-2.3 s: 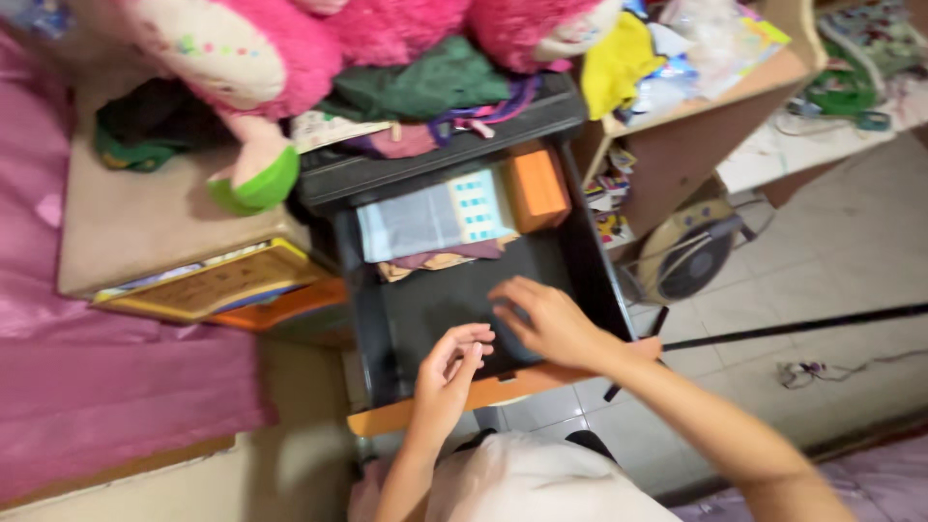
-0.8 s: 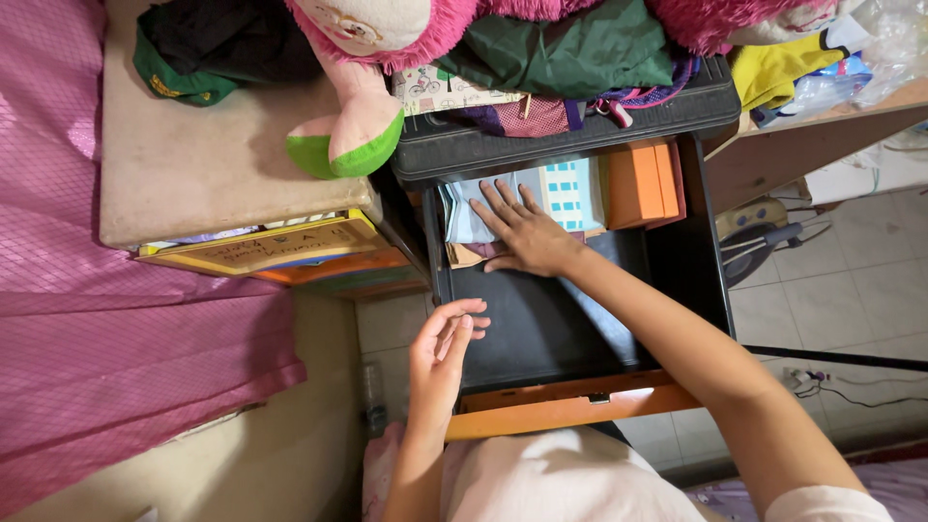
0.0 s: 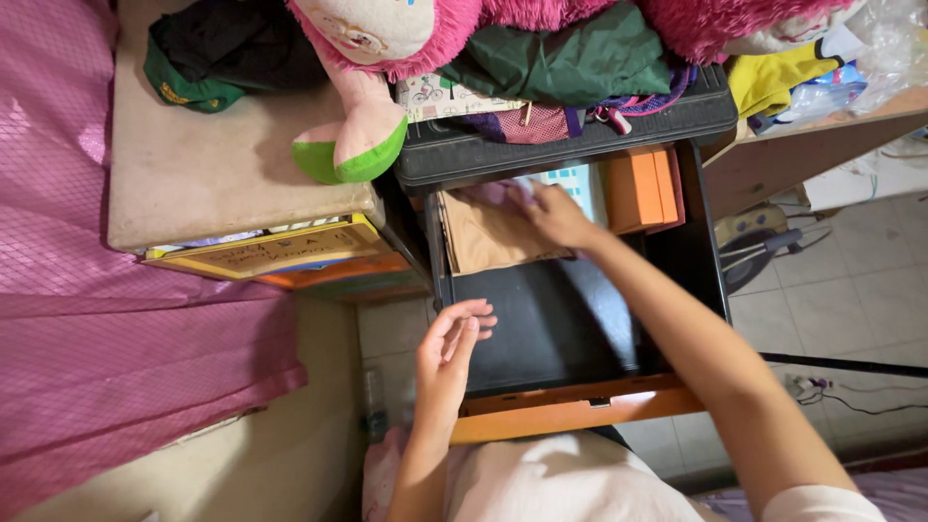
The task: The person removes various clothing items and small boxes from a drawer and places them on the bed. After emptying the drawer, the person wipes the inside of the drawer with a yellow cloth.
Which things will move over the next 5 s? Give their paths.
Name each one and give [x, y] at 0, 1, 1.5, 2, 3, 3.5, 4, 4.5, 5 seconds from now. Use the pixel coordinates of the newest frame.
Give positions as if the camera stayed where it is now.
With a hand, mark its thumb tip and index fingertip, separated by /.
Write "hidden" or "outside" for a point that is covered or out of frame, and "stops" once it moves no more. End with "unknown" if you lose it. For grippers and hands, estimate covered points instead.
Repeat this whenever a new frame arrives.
light blue and mauve folded cloth stack: [539, 193] [721, 396] outside outside outside stops
tan folded cloth stack: [500, 235] [500, 235] [500, 235] [500, 235] [500, 235] [500, 235] [500, 235] [543, 207] [600, 311]
left hand: [476, 320]/[483, 304] [753, 386]/[745, 361] [898, 505]/[879, 475] outside outside [807, 456]/[820, 445] [552, 350]/[554, 326] [545, 341]/[546, 318] [545, 299]/[574, 273]
right hand: [519, 199]/[511, 184] [762, 375]/[714, 345] outside outside outside [851, 457]/[887, 440] [534, 294]/[529, 245] [532, 231]/[517, 199] [655, 356]/[633, 289]

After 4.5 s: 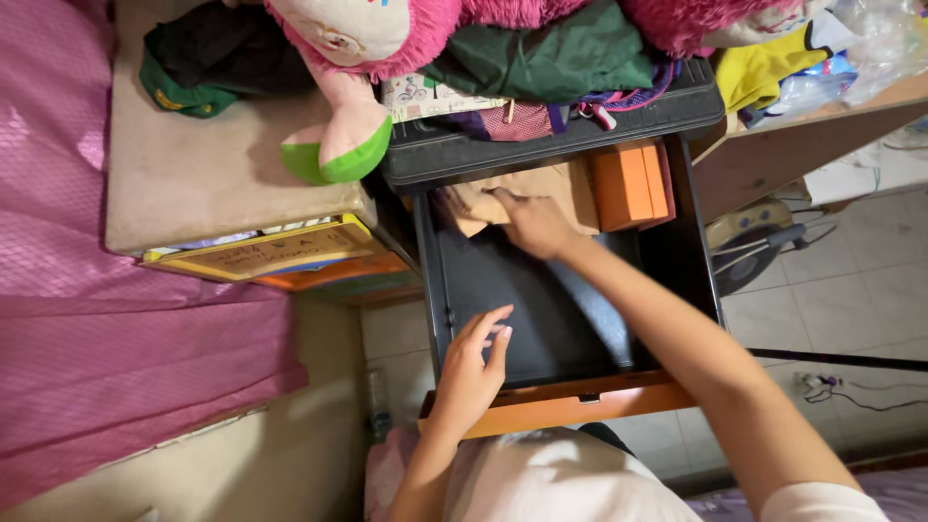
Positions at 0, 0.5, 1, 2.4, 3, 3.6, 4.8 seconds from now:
tan folded cloth stack: [522, 200] [555, 299] [816, 449] outside outside stops
orange box: [628, 186] [628, 186] [628, 186] [628, 186] [628, 186] [628, 186] [568, 265]
left hand: [506, 330]/[509, 307] [498, 284]/[535, 261] [846, 438]/[846, 402] outside outside [625, 308]/[638, 298] [579, 264]/[518, 216]
right hand: [508, 224]/[494, 191] [605, 344]/[582, 275] [861, 432]/[807, 389] outside outside [672, 300]/[679, 269] [641, 222]/[676, 219]

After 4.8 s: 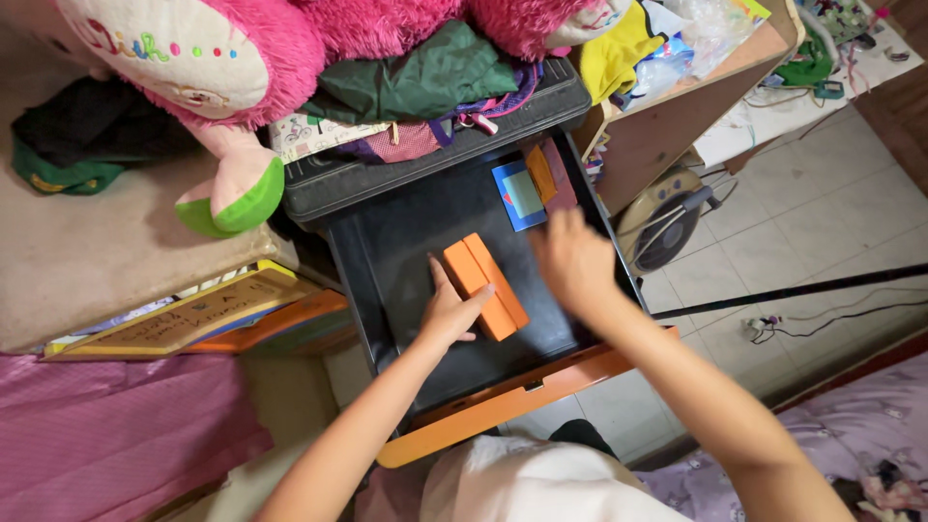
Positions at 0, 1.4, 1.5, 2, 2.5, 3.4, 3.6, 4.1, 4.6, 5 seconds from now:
orange box: [484, 286] [472, 292] [473, 292] [476, 290] [451, 296] [770, 423] [798, 484] outside outside outside
pink paper and cards bundle: [536, 186] [476, 205] [476, 206] [492, 251] [480, 282] [800, 420] [824, 483] outside outside outside
left hand: [490, 288]/[425, 256] [474, 295]/[414, 252] [475, 294]/[415, 252] [475, 289]/[419, 254] [480, 286]/[438, 268] [850, 449]/[802, 368] [874, 508]/[832, 436] outside outside outside
right hand: [530, 240]/[557, 230] [482, 231]/[514, 212] [481, 232]/[508, 210] [515, 275]/[522, 264] [484, 344]/[488, 299] [851, 483]/[831, 431] outside/[853, 511] outside outside outside

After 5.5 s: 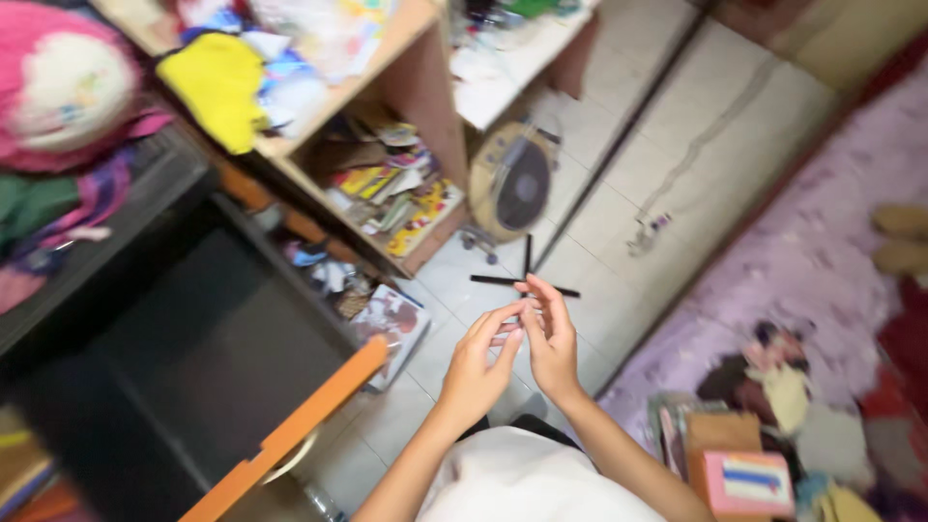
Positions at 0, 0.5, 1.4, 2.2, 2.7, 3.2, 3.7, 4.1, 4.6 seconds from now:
yellow cleaning cloth: [218, 87] [218, 87] [282, 305] [240, 264] [156, 385] [219, 272] [135, 369] [145, 337] [168, 424]
left hand: [521, 334]/[525, 305] [299, 351]/[289, 316] [144, 368]/[134, 344] outside outside outside outside stops
right hand: [525, 308]/[528, 279] [295, 285]/[285, 263] [146, 322]/[131, 281] [178, 318]/[148, 281] [110, 420]/[66, 420] [157, 320]/[130, 288] [69, 416]/[26, 413] [38, 387]/[14, 380] [98, 462]/[39, 472]

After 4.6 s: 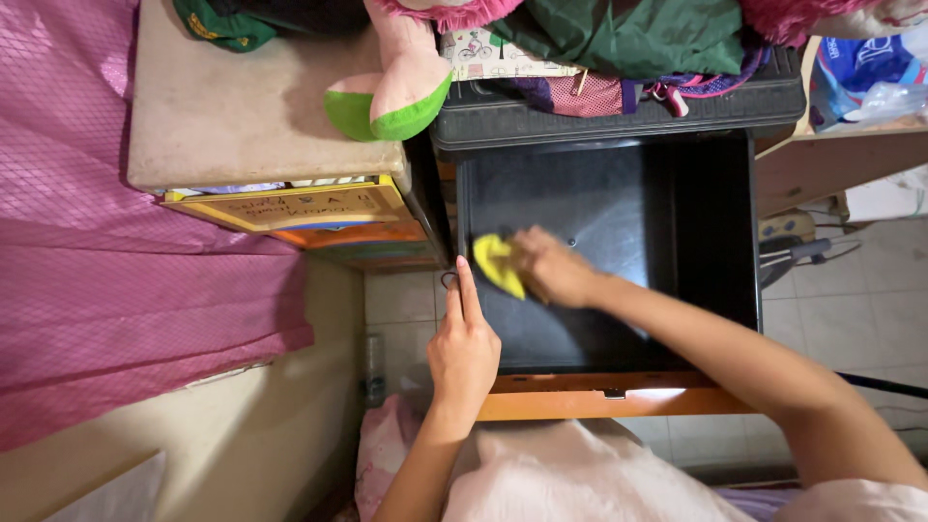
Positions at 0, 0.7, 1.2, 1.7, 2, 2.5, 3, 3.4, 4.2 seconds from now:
yellow cleaning cloth: [502, 264] [613, 163] [493, 182] [469, 196] [492, 269] [522, 239] [638, 190] [622, 191] [681, 233]
left hand: [471, 321]/[456, 259] [465, 327]/[447, 265] [468, 321]/[453, 263] [471, 315]/[454, 258] [475, 312]/[457, 254] [475, 312]/[459, 254] [471, 310]/[455, 251] [485, 282]/[461, 235] [489, 262]/[472, 211]
right hand: [528, 277]/[493, 250] [609, 188]/[618, 144] [496, 151]/[495, 141] [469, 177]/[458, 159] [506, 270]/[486, 239] [536, 264]/[509, 235] [624, 220]/[632, 191] [633, 219]/[616, 182] [665, 250]/[664, 235]

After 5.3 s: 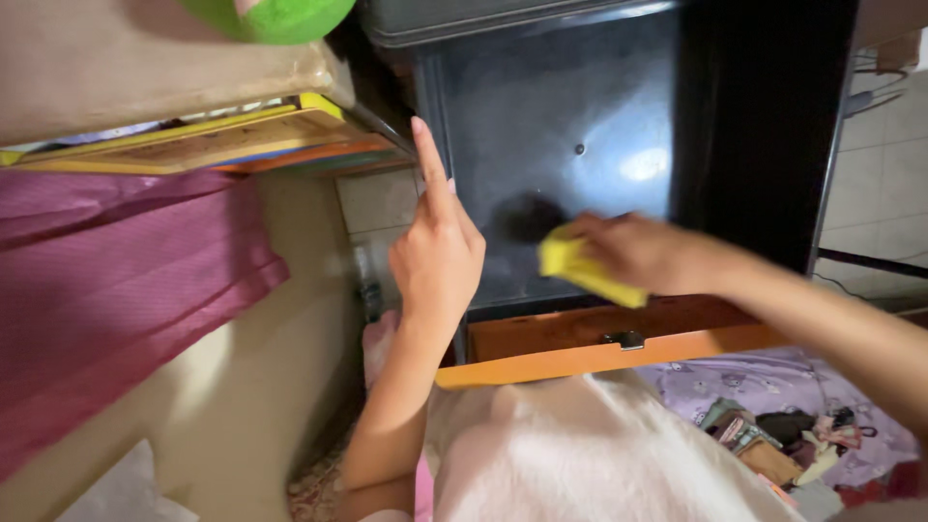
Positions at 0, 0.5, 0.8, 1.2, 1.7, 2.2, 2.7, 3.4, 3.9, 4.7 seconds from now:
yellow cleaning cloth: [587, 264] [547, 272] [548, 112] [502, 220] [521, 208] [557, 214] [617, 265] [531, 192] [503, 282] [517, 263]
left hand: [448, 190]/[413, 127] [456, 189]/[425, 125] [446, 197]/[411, 136] [449, 202]/[411, 143] [447, 196]/[407, 137] [453, 194]/[415, 131] [456, 191]/[424, 129] [477, 201]/[452, 129] [474, 209]/[452, 126] [472, 197]/[453, 123]
right hand: [586, 255]/[576, 241] [568, 286]/[551, 246] [560, 143]/[541, 106] [518, 259]/[491, 242] [537, 237]/[490, 219] [569, 244]/[546, 198] [630, 283]/[620, 279] [522, 235]/[508, 197] [530, 314]/[474, 304] [551, 294]/[500, 301]

